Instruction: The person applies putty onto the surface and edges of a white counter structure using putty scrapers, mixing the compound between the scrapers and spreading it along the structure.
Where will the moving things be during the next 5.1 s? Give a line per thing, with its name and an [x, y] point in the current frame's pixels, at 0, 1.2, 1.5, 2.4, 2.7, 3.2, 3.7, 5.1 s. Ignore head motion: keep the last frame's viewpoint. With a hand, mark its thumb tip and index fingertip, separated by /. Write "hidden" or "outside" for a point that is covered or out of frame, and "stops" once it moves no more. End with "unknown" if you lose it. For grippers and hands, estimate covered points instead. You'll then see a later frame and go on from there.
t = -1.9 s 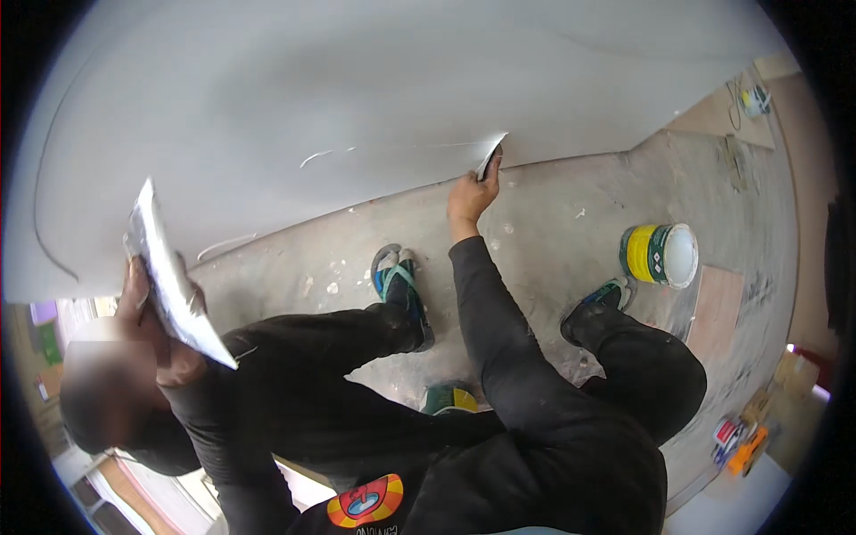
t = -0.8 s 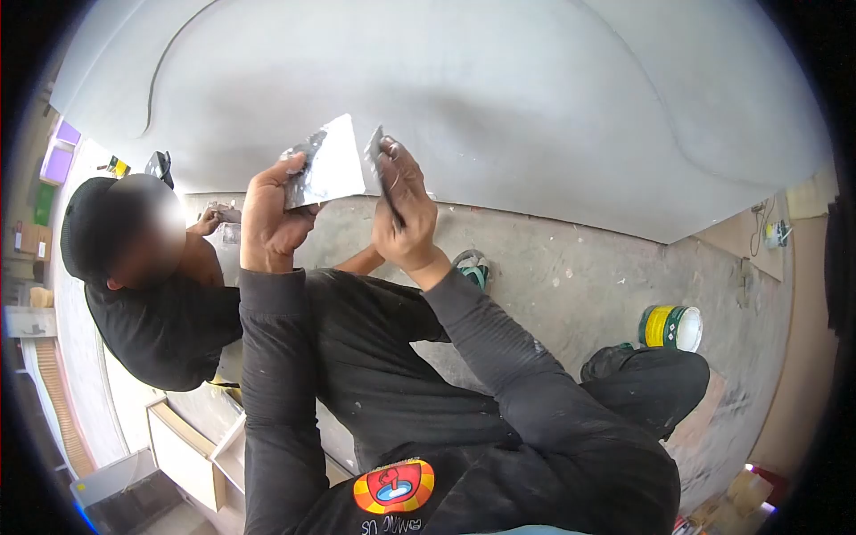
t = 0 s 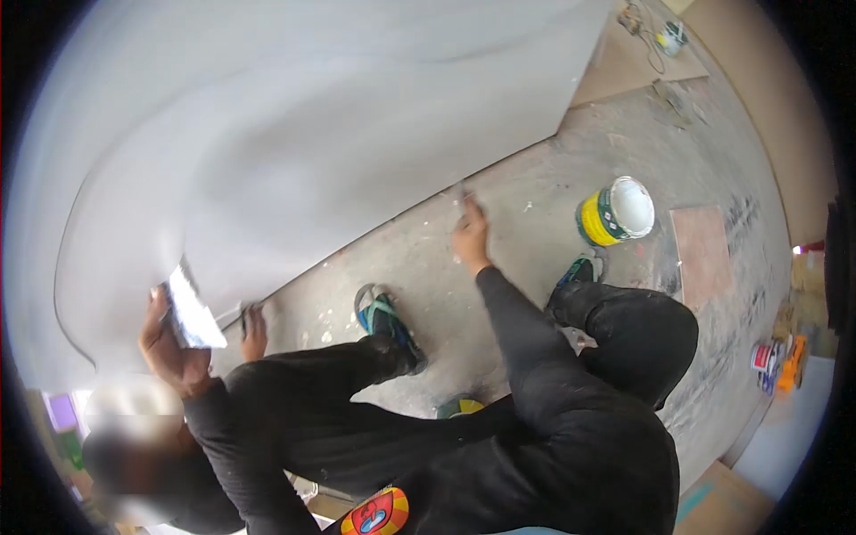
metal putty scraper: [191, 309] [184, 304] [188, 329] [154, 351] [178, 338] [262, 336] [293, 314] [369, 244]
metal putty scraper: [463, 198] [514, 149] [460, 180] [320, 248] [236, 297] [314, 329] [365, 250] [575, 166]
left hand: [156, 292]/[164, 268] [162, 271]/[166, 230] [167, 287]/[165, 241] [135, 357]/[137, 336] [156, 340]/[163, 328] [244, 325]/[249, 295] [260, 310]/[256, 269] [302, 234]/[330, 195]
right hand: [466, 216]/[464, 191] [513, 161]/[518, 137] [455, 193]/[461, 167] [218, 325]/[204, 295] [247, 311]/[226, 274] [350, 332]/[289, 360] [421, 260]/[353, 244] [617, 162]/[584, 130]

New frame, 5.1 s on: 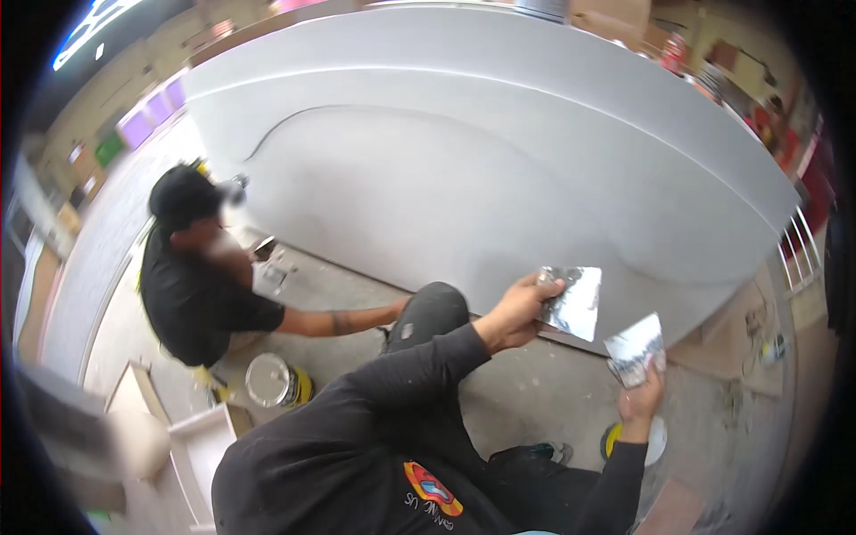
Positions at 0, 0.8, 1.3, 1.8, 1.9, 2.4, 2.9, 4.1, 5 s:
metal putty scraper: [570, 301] [596, 270] [697, 235] [641, 140] [660, 136] [689, 159] [685, 135] [712, 132] [723, 149]
metal putty scraper: [635, 349] [615, 327] [711, 270] [762, 241] [755, 241] [751, 237] [757, 175] [776, 216] [777, 188]
left hand: [563, 278]/[570, 278] [579, 267]/[584, 256] [686, 248]/[703, 228] [641, 110]/[624, 135] [658, 105]/[644, 132] [688, 124]/[668, 145] [685, 101]/[665, 125] [715, 111]/[697, 130] [726, 123]/[707, 141]
right hand: [653, 355]/[649, 338] [626, 332]/[621, 326] [723, 273]/[710, 264] [768, 241]/[763, 245] [762, 241]/[757, 247] [755, 237]/[748, 240] [758, 180]/[758, 175] [778, 217]/[774, 218] [780, 197]/[780, 196]

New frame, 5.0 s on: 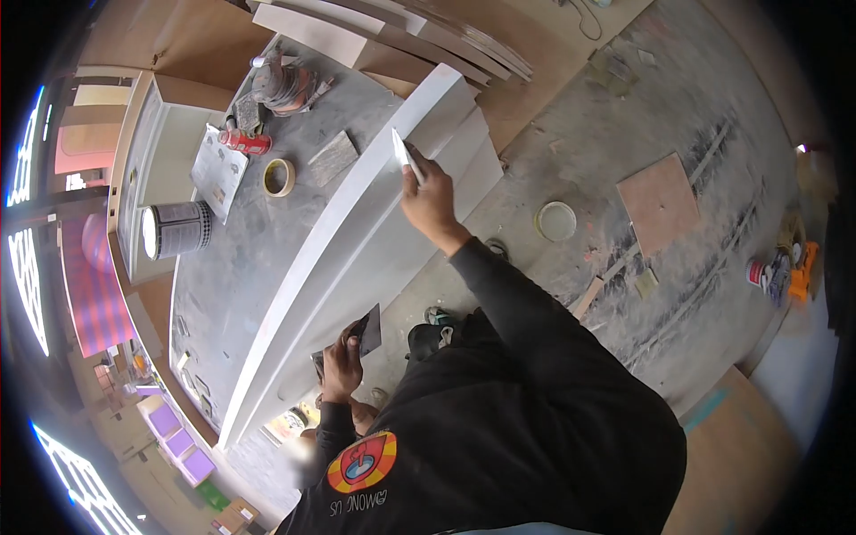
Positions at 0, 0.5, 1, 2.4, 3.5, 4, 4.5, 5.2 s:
metal putty scraper: [364, 332] [359, 339] [361, 334] [360, 283] [314, 339] [296, 379] [311, 360] [285, 365]
metal putty scraper: [405, 154] [471, 126] [471, 131] [375, 254] [459, 112] [360, 234] [308, 370] [480, 102]
left hand: [351, 336]/[355, 323] [349, 344]/[350, 332] [349, 339]/[354, 332] [342, 278]/[352, 270] [297, 344]/[301, 328] [282, 381]/[286, 367] [304, 356]/[309, 349] [273, 367]/[274, 346]
right hand: [415, 162]/[416, 146] [474, 120]/[480, 121] [481, 124]/[485, 119] [392, 271]/[371, 250] [456, 123]/[457, 100] [360, 243]/[360, 223] [326, 383]/[302, 385] [478, 122]/[485, 93]

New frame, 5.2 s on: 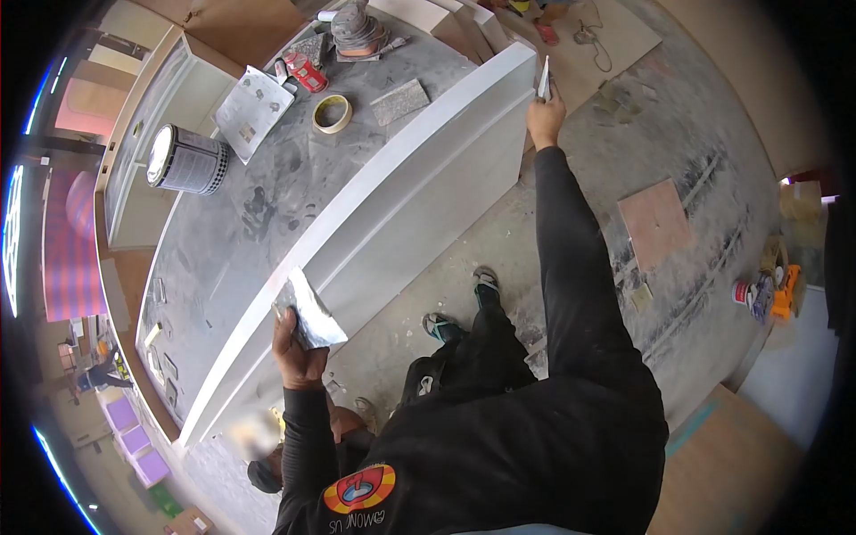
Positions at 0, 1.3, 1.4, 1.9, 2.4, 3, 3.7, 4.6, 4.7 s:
metal putty scraper: [309, 312] [309, 313] [314, 304] [277, 365] [271, 385] [258, 405] [268, 413] [270, 434] [272, 429]
metal putty scraper: [544, 80] [328, 285] [340, 301] [421, 182] [431, 179] [320, 270] [328, 258] [275, 330] [267, 344]
left hand: [293, 311]/[298, 287] [288, 312]/[299, 299] [305, 304]/[312, 293] [255, 379]/[256, 366] [252, 392]/[255, 379] [238, 411]/[241, 400] [247, 419]/[254, 405] [257, 444]/[260, 435] [256, 435]/[260, 426]
right hand: [542, 96]/[548, 75] [358, 288]/[323, 282] [359, 305]/[324, 302] [423, 204]/[423, 170] [431, 197]/[432, 168] [320, 280]/[320, 257] [325, 268]/[327, 247] [279, 338]/[273, 317] [276, 352]/[264, 336]

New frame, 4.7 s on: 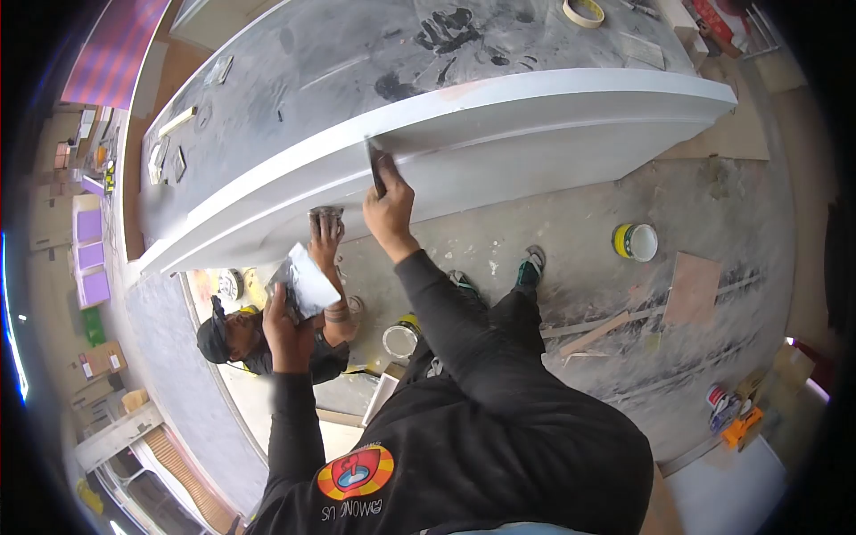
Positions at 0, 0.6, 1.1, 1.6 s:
metal putty scraper: [305, 284] [384, 248] [377, 312] [383, 331]
metal putty scraper: [374, 165] [457, 216] [492, 119] [469, 128]
left hand: [278, 283]/[289, 272] [368, 246]/[372, 231] [362, 315]/[362, 296] [370, 337]/[368, 321]
right hand: [378, 181]/[378, 152] [480, 234]/[460, 216] [507, 126]/[499, 114] [492, 135]/[484, 127]

